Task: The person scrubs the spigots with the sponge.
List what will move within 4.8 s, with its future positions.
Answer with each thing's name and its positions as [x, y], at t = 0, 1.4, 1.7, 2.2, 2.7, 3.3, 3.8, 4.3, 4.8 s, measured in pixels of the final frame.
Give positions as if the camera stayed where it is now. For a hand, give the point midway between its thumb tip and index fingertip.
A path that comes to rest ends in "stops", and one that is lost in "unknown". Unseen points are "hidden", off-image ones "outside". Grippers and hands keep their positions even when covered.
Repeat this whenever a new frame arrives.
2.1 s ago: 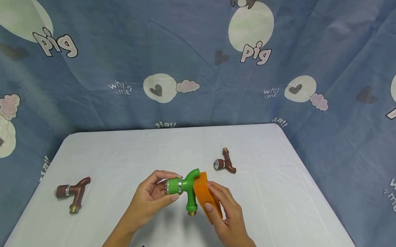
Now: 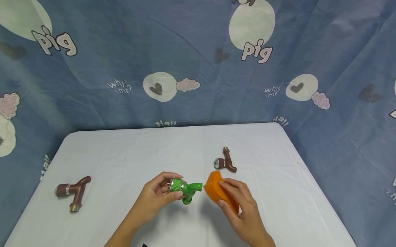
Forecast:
green spigot: [187, 189] [189, 187] [189, 190] [194, 200] [189, 195] [193, 196] [186, 193] [192, 197] [192, 197]
orange sponge: [220, 192] [211, 193] [208, 201] [213, 191] [206, 198] [211, 186] [202, 196] [209, 189] [210, 192]
left hand: [176, 186] [179, 187] [178, 188] [182, 196] [182, 194] stops
right hand: [212, 192] [206, 193] [201, 201] [206, 191] [200, 198] [204, 187] [195, 197] [202, 193] [204, 192]

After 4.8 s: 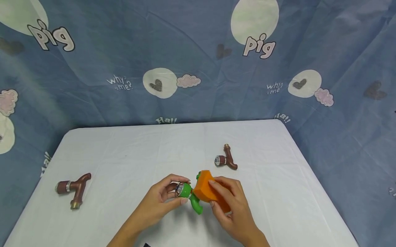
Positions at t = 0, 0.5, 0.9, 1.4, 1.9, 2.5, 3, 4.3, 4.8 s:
left hand: [183, 190] [178, 192] [176, 187] [179, 189] [174, 185] [175, 188] [176, 189] [174, 192] [175, 192]

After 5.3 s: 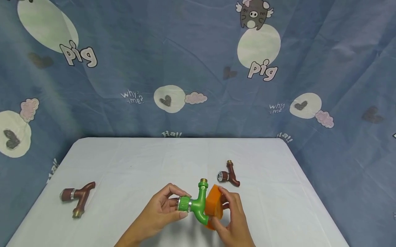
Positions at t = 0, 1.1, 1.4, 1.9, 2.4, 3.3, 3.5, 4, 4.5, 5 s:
green spigot: [197, 206] [197, 203] [201, 188] [205, 180] stops
orange sponge: [214, 206] [219, 201] [230, 199] [231, 200] [231, 200] [228, 203] [228, 203] [227, 205] stops
left hand: [180, 204] [183, 199] [188, 185] [194, 179] [194, 177] [190, 178] [184, 178] [150, 175] [94, 185] [76, 195]
right hand: [210, 200] [214, 197] [224, 194] [225, 195] [224, 195] [223, 195] [222, 196] [222, 198] stops

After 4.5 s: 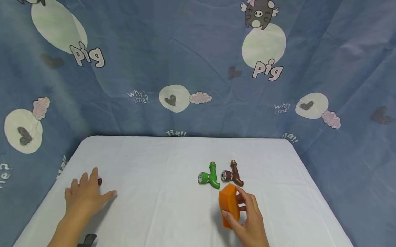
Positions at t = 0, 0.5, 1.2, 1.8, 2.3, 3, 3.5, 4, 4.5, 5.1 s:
orange sponge: [229, 205] [229, 205] [216, 207] [193, 205] [211, 193] [209, 199] [212, 200] [211, 200] [216, 195] [210, 197]
large brown spigot: [99, 183] [91, 189] [139, 188] [184, 191] [186, 200] [187, 199] stops
left hand: [101, 181] [84, 191] [140, 179] [183, 189] [187, 188] [189, 188] [188, 188] [190, 191] stops
right hand: [223, 198] [223, 198] [210, 200] [188, 205] [203, 192] [201, 200] [204, 198] [202, 201] [207, 195] [202, 197]

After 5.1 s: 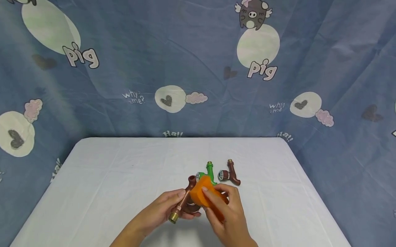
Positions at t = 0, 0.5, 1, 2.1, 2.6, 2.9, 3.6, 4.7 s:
orange sponge: [207, 196] [213, 194] [215, 193] [213, 196] [202, 202] [205, 204] [209, 202] [209, 202]
large brown spigot: [187, 199] [190, 199] [189, 201] [186, 196] [184, 192] [183, 190] [182, 191] [184, 198]
left hand: [187, 192] [189, 193] [187, 193] [183, 187] [181, 186] [179, 183] [181, 182] [185, 188]
right hand: [199, 197] [206, 194] [205, 194] [203, 197] [194, 205] [196, 206] [201, 205] [204, 205]

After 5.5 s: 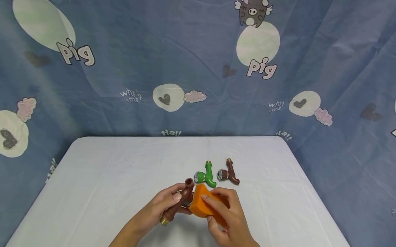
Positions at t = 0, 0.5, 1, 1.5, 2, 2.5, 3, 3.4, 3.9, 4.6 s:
orange sponge: [208, 204] [215, 200] [213, 196] [212, 196] [214, 195] [212, 196] [212, 199] [217, 193] [207, 196] [212, 195]
large brown spigot: [183, 200] [184, 202] [188, 213] [190, 216] [193, 218] [194, 218] [195, 219] [193, 214] [197, 218] [200, 222]
left hand: [182, 188] [181, 190] [184, 199] [186, 205] [188, 205] [189, 203] [190, 203] [188, 203] [192, 204] [195, 205]
right hand: [201, 207] [208, 200] [205, 198] [204, 197] [206, 197] [205, 198] [204, 201] [208, 195] [199, 200] [203, 201]

